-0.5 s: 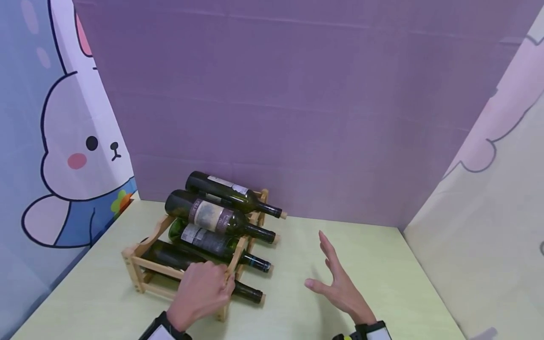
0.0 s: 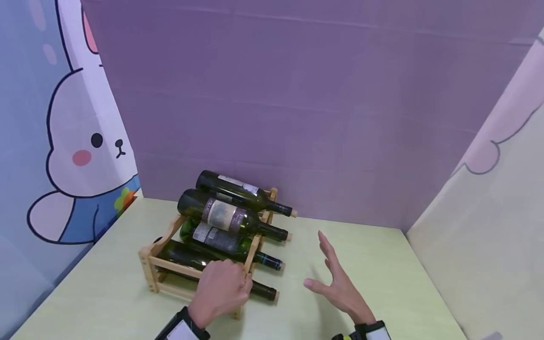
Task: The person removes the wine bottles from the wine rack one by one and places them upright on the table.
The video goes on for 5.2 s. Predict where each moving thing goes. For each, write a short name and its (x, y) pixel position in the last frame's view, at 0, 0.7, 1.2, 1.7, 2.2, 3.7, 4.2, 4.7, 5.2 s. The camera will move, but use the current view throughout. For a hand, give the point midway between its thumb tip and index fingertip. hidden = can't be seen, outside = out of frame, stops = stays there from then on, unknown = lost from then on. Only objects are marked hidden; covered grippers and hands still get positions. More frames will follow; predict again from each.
wine bottle with purple and cream label: (228, 217) (228, 217) (228, 217) (228, 217) (228, 217) (227, 218) (229, 217) (232, 212) (240, 216)

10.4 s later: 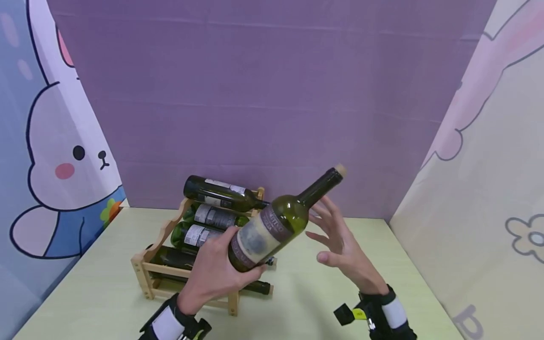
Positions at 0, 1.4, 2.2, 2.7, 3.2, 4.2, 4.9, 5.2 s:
wine bottle with purple and cream label: (272, 229) (288, 246) (299, 248) (313, 242) (326, 236) (348, 222) (362, 209) (365, 207)
left hand: (255, 245) (288, 264) (288, 270) (262, 260) (240, 262) (229, 278) stops
right hand: (313, 216) (275, 220) (285, 225) (299, 220) (313, 212) (336, 196) (352, 185) (356, 184)

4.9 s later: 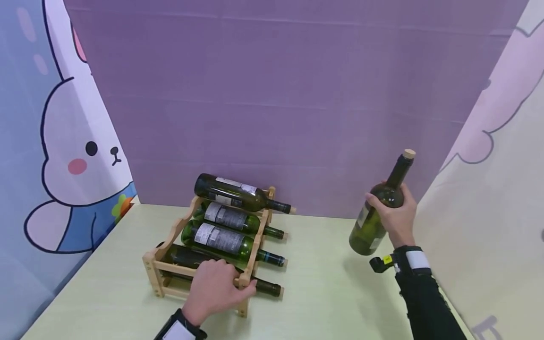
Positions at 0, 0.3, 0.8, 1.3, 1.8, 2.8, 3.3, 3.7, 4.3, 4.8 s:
right hand: (368, 187) (371, 186) (375, 191) (376, 197) (375, 200) (376, 201) (381, 198) (383, 196) (385, 200) (362, 202)

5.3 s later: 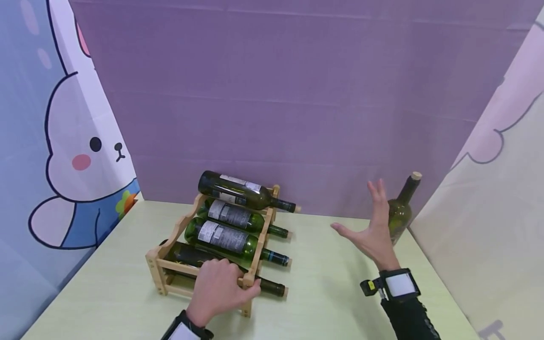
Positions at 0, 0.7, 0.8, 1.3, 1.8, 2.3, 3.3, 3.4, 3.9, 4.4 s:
right hand: (345, 203) (312, 204) (309, 204) (296, 205) (287, 203) (280, 202) (278, 209) stops

